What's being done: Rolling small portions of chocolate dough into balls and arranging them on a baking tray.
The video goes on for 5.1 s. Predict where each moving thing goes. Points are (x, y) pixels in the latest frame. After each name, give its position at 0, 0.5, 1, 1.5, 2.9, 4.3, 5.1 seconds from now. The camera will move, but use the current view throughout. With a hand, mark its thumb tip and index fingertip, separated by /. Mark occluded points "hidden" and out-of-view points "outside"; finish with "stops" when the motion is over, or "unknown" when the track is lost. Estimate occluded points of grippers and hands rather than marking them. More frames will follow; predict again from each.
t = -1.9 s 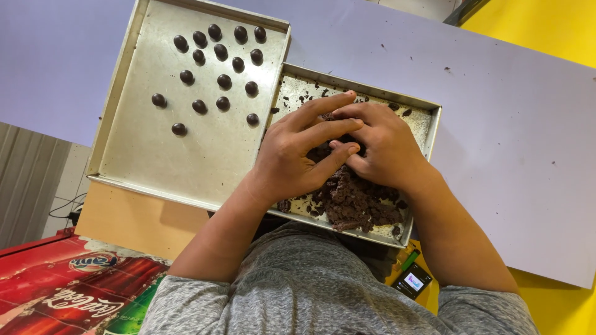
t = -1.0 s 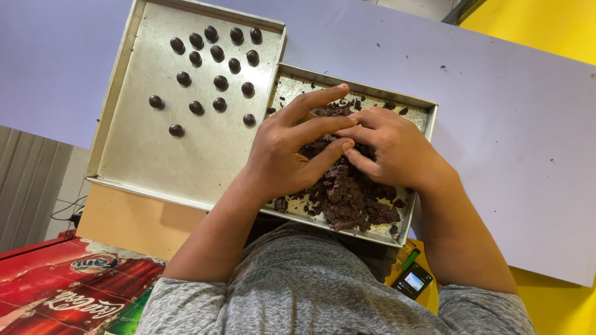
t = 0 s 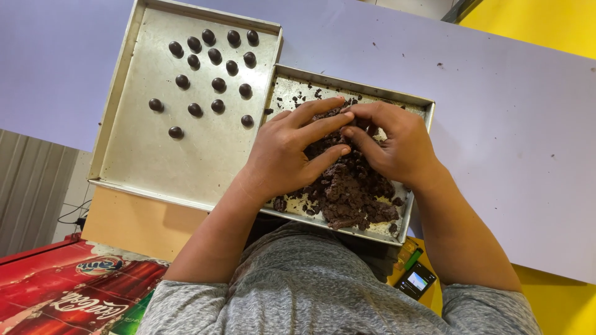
small chocolate dough ball: hidden hidden (354, 133) (351, 133) (380, 125) (386, 119) (368, 126)
left hand: (348, 146)/(352, 113) (347, 142)/(354, 117) (344, 147)/(349, 127) (342, 141)/(345, 129) (352, 147)/(345, 128) (350, 139)/(347, 128) (346, 139)/(345, 103)
right hand: (346, 130)/(346, 114) (345, 143)/(347, 111) (353, 140)/(353, 119) (349, 142)/(351, 127) (359, 119)/(362, 126) (372, 107)/(364, 111) (350, 126)/(348, 115)

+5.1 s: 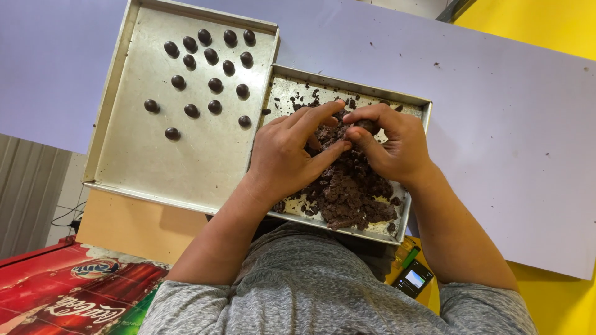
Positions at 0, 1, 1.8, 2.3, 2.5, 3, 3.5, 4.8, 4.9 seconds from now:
small chocolate dough ball: (366, 127) (358, 141) (342, 127) (347, 127) (347, 129) (337, 134) stops
left hand: (345, 140)/(343, 104) (348, 147)/(357, 128) (340, 135)/(341, 116) (342, 135)/(347, 116) (342, 135)/(348, 116) (343, 142)/(343, 122) (348, 142)/(340, 129) (338, 140)/(341, 121) (340, 144)/(342, 123)
right hand: (348, 126)/(347, 116) (347, 141)/(348, 151) (350, 137)/(355, 122) (348, 136)/(355, 117) (353, 137)/(359, 123) (362, 134)/(364, 131) (352, 141)/(353, 136) (349, 140)/(349, 129) (349, 138)/(351, 132)

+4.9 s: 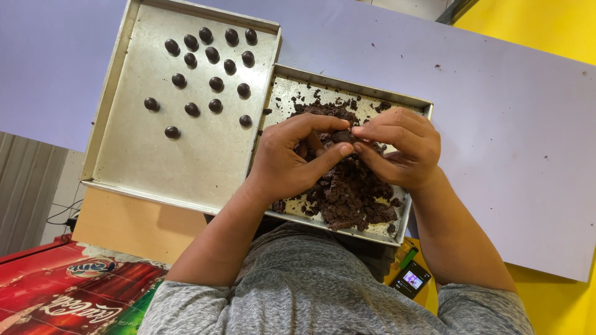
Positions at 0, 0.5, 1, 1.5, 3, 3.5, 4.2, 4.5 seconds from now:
small chocolate dough ball: (343, 137) (334, 136) (346, 134) hidden hidden hidden (306, 152) (321, 141)
left hand: (344, 145)/(346, 124) (342, 143)/(340, 128) (348, 145)/(347, 110) (240, 103)/(291, 56) (224, 98)/(281, 49) (224, 101)/(283, 49) (223, 94)/(287, 35) (244, 98)/(321, 49)
right hand: (353, 139)/(354, 133) (364, 152)/(366, 157) (346, 145)/(351, 138) (320, 190)/(305, 163) (323, 191)/(304, 159) (320, 220)/(293, 194) (329, 215)/(307, 171) (343, 174)/(326, 130)

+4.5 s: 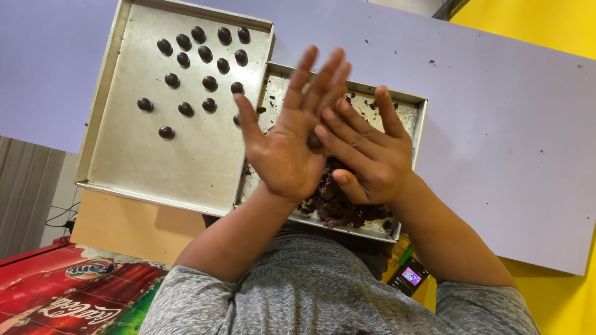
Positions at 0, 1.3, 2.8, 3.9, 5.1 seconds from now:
small chocolate dough ball: (315, 140) hidden hidden (299, 180) (305, 157)
left hand: (237, 99)/(313, 49) (289, 119)/(363, 100) (283, 111)/(350, 87) (260, 92)/(322, 58) (254, 98)/(316, 60)
right hand: (337, 173)/(320, 129) (325, 181)/(306, 138) (325, 213)/(299, 164) (321, 229)/(298, 205) (333, 194)/(310, 162)

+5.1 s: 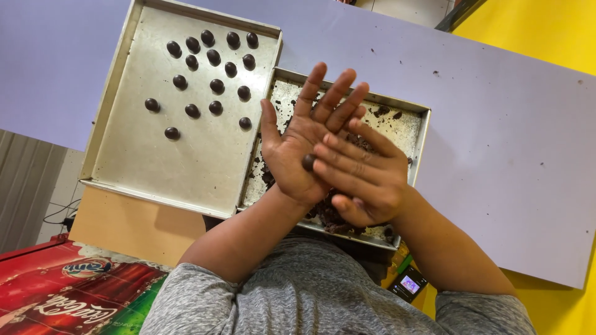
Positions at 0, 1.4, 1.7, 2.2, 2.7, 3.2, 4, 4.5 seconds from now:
small chocolate dough ball: (309, 162) (314, 162) (294, 176) hidden hidden hidden (300, 168) hidden
left hand: (261, 102)/(323, 67) (276, 113)/(336, 84) (249, 104)/(308, 65) (249, 103)/(308, 66) (265, 106)/(339, 73) (281, 120)/(360, 100) (242, 104)/(304, 60) (273, 128)/(337, 97)
right hand: (337, 200)/(314, 167) (345, 191)/(320, 151) (323, 214)/(301, 187) (312, 206)/(293, 172) (324, 211)/(305, 173) (337, 197)/(313, 154) (320, 214)/(299, 182) (325, 223)/(302, 183)

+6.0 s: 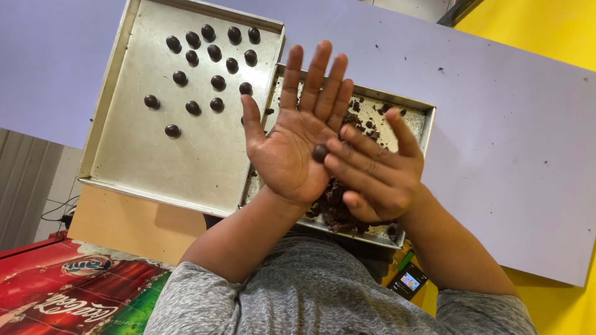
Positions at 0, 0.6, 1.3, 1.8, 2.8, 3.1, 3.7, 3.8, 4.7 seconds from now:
small chocolate dough ball: (320, 153) hidden hidden (322, 141) hidden hidden hidden hidden (206, 136)
left hand: (241, 96)/(297, 47) (282, 112)/(353, 87) (272, 107)/(342, 78) (252, 98)/(313, 58) (274, 105)/(337, 80) (287, 100)/(343, 81) (346, 138)/(358, 123) (347, 141)/(358, 129) (217, 141)/(206, 127)
right hand: (351, 197)/(328, 161) (341, 201)/(314, 155) (334, 204)/(308, 165) (345, 171)/(330, 138) (321, 191)/(306, 150) (321, 201)/(305, 165) (345, 142)/(354, 130) (346, 141)/(354, 132) (341, 137)/(339, 127)

